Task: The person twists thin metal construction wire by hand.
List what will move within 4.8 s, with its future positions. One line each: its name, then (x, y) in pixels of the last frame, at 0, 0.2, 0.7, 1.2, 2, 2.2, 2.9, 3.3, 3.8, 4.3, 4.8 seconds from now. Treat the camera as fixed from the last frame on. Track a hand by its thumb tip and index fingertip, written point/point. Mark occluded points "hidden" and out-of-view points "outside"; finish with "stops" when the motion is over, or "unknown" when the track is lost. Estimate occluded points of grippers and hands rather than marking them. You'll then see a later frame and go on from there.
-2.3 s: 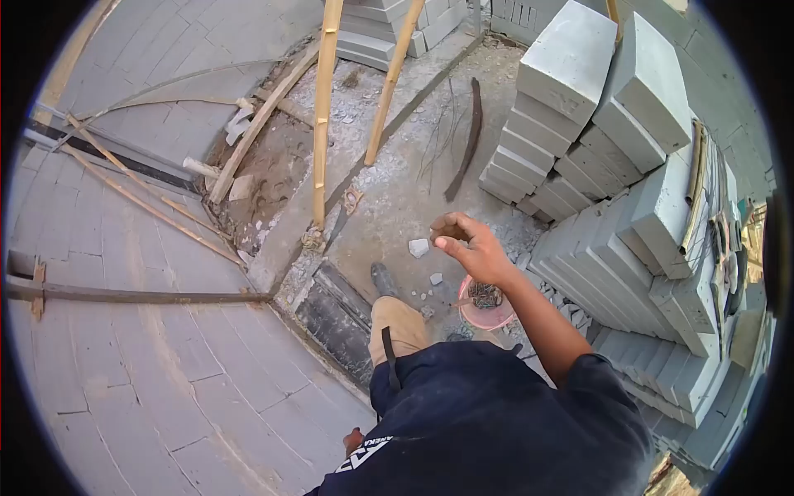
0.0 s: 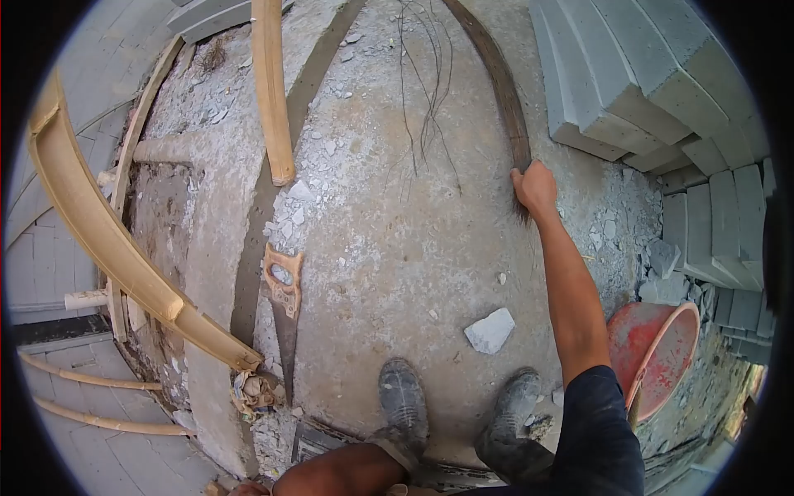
bundle of thin metal wires: hidden (529, 142) (551, 161) (568, 198) stops
twisted thin metal wire: (403, 93) (403, 93) (403, 93) (415, 99) (517, 238) (568, 427) outside outside outside outside outside

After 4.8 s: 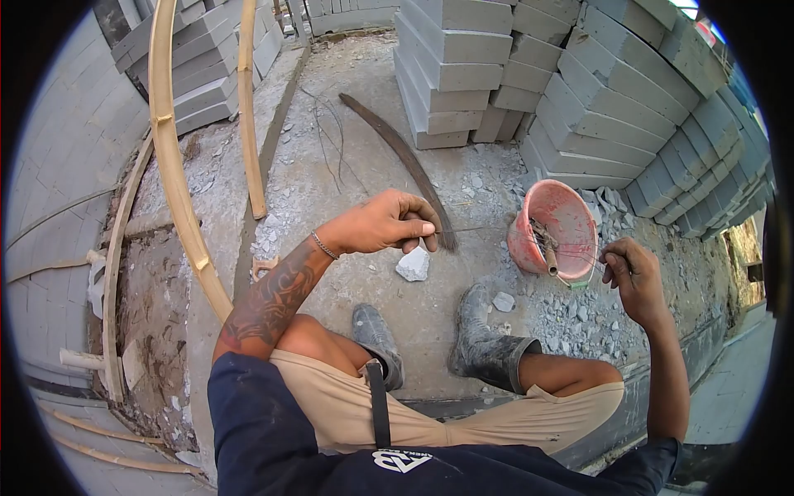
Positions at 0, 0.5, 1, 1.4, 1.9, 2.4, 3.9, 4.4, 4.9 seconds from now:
twisted thin metal wire: (471, 228) (472, 223) (446, 282) (427, 269) (375, 180) (424, 101) (438, 220) (455, 266) (458, 229)
left hand: (435, 230)/(438, 233) (429, 209)/(444, 221) (434, 247)/(437, 253) (403, 283)/(398, 280) (439, 255)/(442, 246) (422, 146)/(412, 136) (403, 244)/(397, 234) (409, 251)/(404, 238) (398, 269)/(399, 250)
right hand: (609, 259)/(609, 255) (627, 258)/(630, 249) (640, 257)/(639, 252) (620, 303)/(620, 301) (470, 255)/(461, 235) (428, 210)/(415, 208) (546, 223)/(524, 197) (524, 290)/(520, 293) (569, 206)/(567, 195)

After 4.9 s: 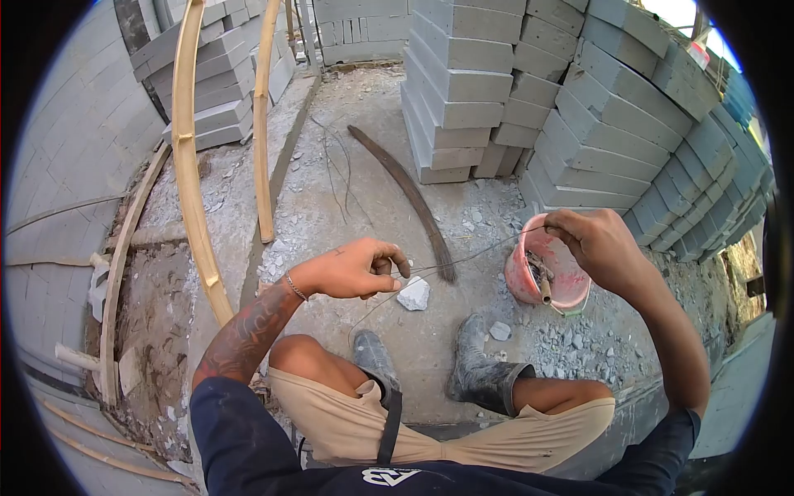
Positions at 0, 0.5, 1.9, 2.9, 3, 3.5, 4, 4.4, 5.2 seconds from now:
twisted thin metal wire: (457, 260) (494, 246) (507, 224) (470, 238) (464, 255) (465, 260) (463, 268) (433, 296) (417, 307)
left hand: (402, 294)/(403, 278) (455, 285)/(439, 291) (368, 248)/(372, 244) (345, 253)/(343, 245) (342, 258)/(340, 250) (350, 289)/(338, 288) (351, 307)/(332, 308) (310, 340)/(279, 330) (297, 343)/(285, 341)
right hand: (555, 239)/(553, 229) (591, 229)/(583, 211) (646, 230)/(636, 244) (619, 235)/(623, 249) (606, 257)/(609, 262) (628, 237)/(634, 238) (640, 223)/(644, 223) (659, 232)/(667, 236) (658, 230)/(663, 234)

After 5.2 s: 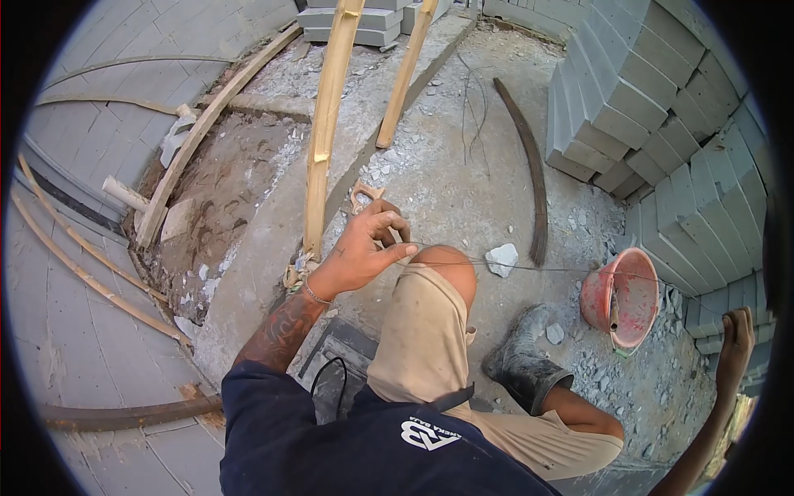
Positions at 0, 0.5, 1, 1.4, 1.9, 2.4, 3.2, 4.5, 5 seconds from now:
twisted thin metal wire: (552, 269) (556, 270) (522, 287) (513, 244) (579, 272) (579, 289) (597, 304) (621, 319) (630, 312)
left hand: (418, 250)/(401, 243) (433, 245)/(413, 242) (513, 250)/(504, 224) (461, 227)/(433, 222) (512, 278)/(499, 257) (560, 273)/(534, 266) (562, 275)/(540, 271) (593, 312)/(593, 295) (620, 309)/(613, 301)
right hand: (732, 319)/(733, 325) (724, 323)/(725, 324) (547, 329)/(557, 285) (588, 278)/(586, 268) (652, 298)/(652, 286) (617, 342)/(617, 316) (637, 348)/(637, 340) (637, 359)/(621, 366) (643, 340)/(638, 322)

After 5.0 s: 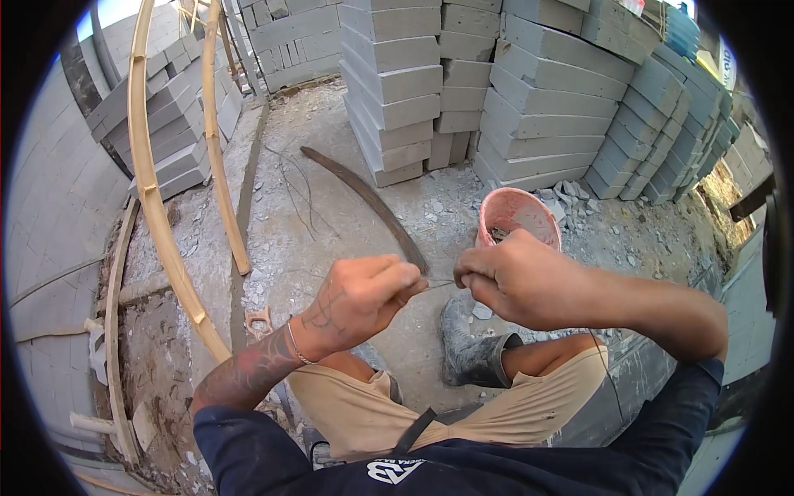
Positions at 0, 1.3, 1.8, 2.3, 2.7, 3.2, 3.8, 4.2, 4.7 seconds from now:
twisted thin metal wire: (442, 284) (464, 279) (455, 313) (468, 322) (463, 300) (419, 310) (438, 305) (303, 244) (264, 278)
left hand: (424, 292)/(412, 292) (428, 276)/(421, 278) (420, 298)/(416, 289) (412, 300)/(411, 292) (394, 291)/(386, 282) (337, 277)/(337, 269) (315, 332)/(308, 331) (144, 303)/(143, 311) (175, 368)/(162, 380)
right hand: (479, 292)/(466, 281) (523, 293)/(518, 282) (499, 335)/(502, 336) (542, 310)/(541, 314) (542, 329)/(545, 347) (539, 321)/(536, 319) (576, 252)/(572, 283) (456, 220)/(461, 235) (379, 194)/(381, 191)

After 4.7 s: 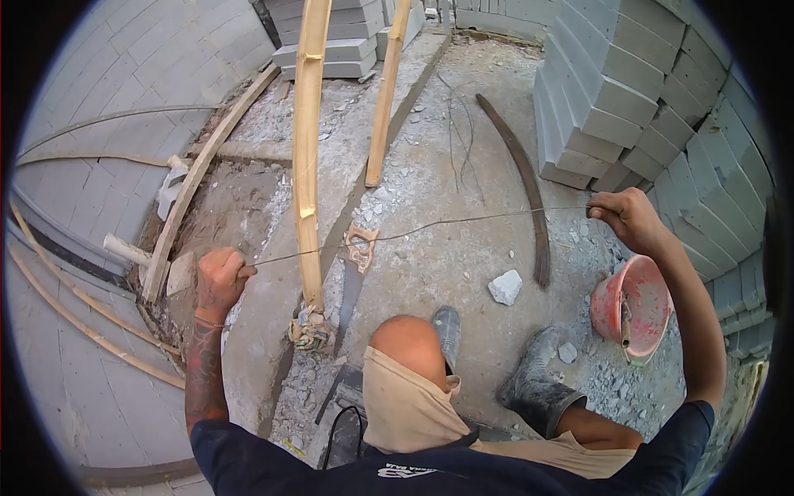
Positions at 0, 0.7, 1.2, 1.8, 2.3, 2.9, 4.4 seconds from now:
twisted thin metal wire: (428, 224) (408, 112) (455, 131) (451, 161) stops
left hand: (258, 265)/(234, 272) (363, 290)/(365, 304) (458, 172)/(464, 178) (437, 205)/(430, 207) (449, 290)/(447, 292) (460, 296)/(457, 296) (460, 296)/(457, 297)
right hand: (594, 214)/(594, 210) (507, 38)/(496, 24) (540, 235)/(541, 227) (567, 268)/(568, 267) (548, 266)/(552, 269) (549, 269)/(549, 272) (548, 266)/(546, 271)

